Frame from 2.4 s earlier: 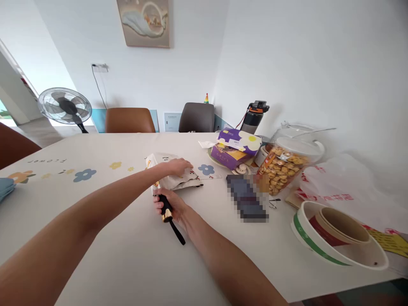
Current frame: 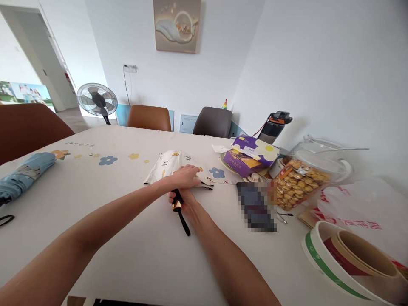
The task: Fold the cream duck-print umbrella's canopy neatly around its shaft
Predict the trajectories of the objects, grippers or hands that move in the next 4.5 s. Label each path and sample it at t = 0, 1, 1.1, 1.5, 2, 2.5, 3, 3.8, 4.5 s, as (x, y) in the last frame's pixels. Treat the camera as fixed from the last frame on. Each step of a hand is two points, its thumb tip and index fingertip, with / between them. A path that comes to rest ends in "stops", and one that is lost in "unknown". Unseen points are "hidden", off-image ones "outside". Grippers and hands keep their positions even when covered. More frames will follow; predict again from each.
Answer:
left hand: (198, 180)/(200, 174) (179, 159)/(176, 157) (180, 158)/(176, 155) (172, 163)/(166, 164) (185, 171)/(182, 159) (196, 169)/(199, 170) (161, 158)/(157, 160) (150, 165)/(150, 167) (142, 153)/(140, 158)
right hand: (172, 181)/(172, 182) (163, 188)/(161, 189) (163, 188)/(160, 186) (162, 187)/(165, 190) (164, 188)/(166, 189) (166, 187)/(167, 185) (165, 183)/(169, 186) (171, 177)/(173, 188) (172, 176)/(172, 187)

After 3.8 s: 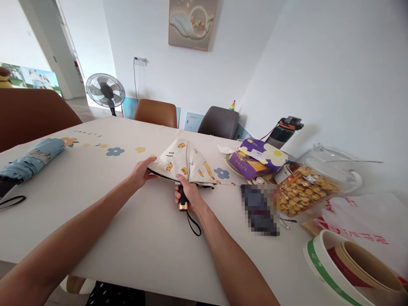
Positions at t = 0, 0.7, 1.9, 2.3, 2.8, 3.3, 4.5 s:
left hand: (158, 159)/(158, 162) (152, 147)/(150, 152) (150, 142)/(149, 146) (151, 177)/(147, 173) (160, 163)/(160, 160) (173, 158)/(177, 152) (189, 150)/(190, 154)
right hand: (178, 173)/(179, 184) (179, 173)/(178, 183) (171, 184)/(175, 189) (175, 182)/(177, 185) (179, 174)/(180, 181) (177, 178)/(179, 182) (177, 183)/(179, 191)

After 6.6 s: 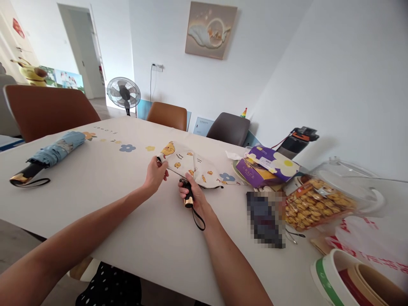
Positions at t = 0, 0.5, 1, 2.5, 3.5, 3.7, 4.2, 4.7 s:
left hand: (168, 163)/(164, 163) (163, 162)/(161, 159) (159, 167)/(163, 167) (183, 157)/(185, 159) (211, 188)/(212, 183) (210, 186)/(213, 184) (206, 165)/(212, 164) (164, 158)/(167, 155)
right hand: (187, 172)/(184, 180) (184, 175)/(185, 181) (186, 178)/(186, 179) (174, 186)/(174, 191) unknown

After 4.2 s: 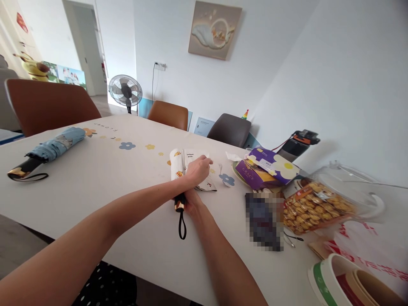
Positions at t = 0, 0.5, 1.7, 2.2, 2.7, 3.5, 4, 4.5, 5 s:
left hand: (206, 165)/(212, 164) (164, 156)/(167, 154) (161, 172)/(159, 179) (182, 166)/(180, 162) (182, 152)/(182, 153) (183, 163)/(179, 153) (213, 196)/(215, 194) (217, 179)/(221, 180) (195, 153)/(202, 152)
right hand: (179, 178)/(178, 180) (177, 180)/(178, 182) (181, 174)/(180, 185) (176, 177)/(177, 183) (170, 183)/(170, 192) (174, 177)/(175, 183) (178, 179)/(177, 181) (176, 180)/(180, 179) (173, 179)/(173, 185)

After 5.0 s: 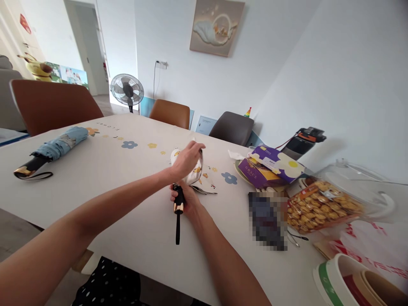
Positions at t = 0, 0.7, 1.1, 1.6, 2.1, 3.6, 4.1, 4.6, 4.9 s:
cream duck-print umbrella: (182, 176) (182, 169) (180, 168) (183, 168) (176, 169) (184, 178) (184, 177) (186, 179) (185, 174)
left hand: (197, 152)/(204, 150) (149, 165)/(153, 165) (143, 168)/(149, 171) (177, 164)/(176, 162) (178, 154)/(180, 155) (216, 198)/(216, 196) (216, 187)/(218, 189) (202, 162)/(205, 162) (163, 160)/(166, 159)
right hand: (175, 178)/(175, 183) (189, 169)/(181, 180) (177, 177)/(178, 187) (172, 182)/(175, 189) (166, 188)/(169, 195) unknown

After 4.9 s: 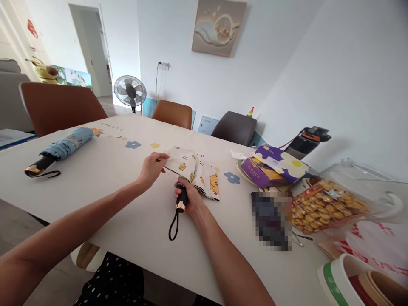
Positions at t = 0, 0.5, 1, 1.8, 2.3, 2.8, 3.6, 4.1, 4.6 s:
cream duck-print umbrella: (187, 173) (185, 172) (187, 171) (180, 170) (179, 170) (187, 179) (186, 176) (186, 176) (185, 170)
left hand: (167, 159)/(169, 158) (159, 165)/(161, 163) (160, 165)/(165, 163) (180, 152)/(183, 155) (179, 151)/(185, 156) (195, 170)/(197, 164) (220, 189)/(223, 187) (173, 147)/(177, 145) (154, 163)/(159, 164)
right hand: (178, 177)/(179, 181) (188, 170)/(182, 182) (182, 177)/(182, 182) (169, 187)/(171, 193) (168, 185)/(166, 188) (177, 180)/(178, 182) unknown

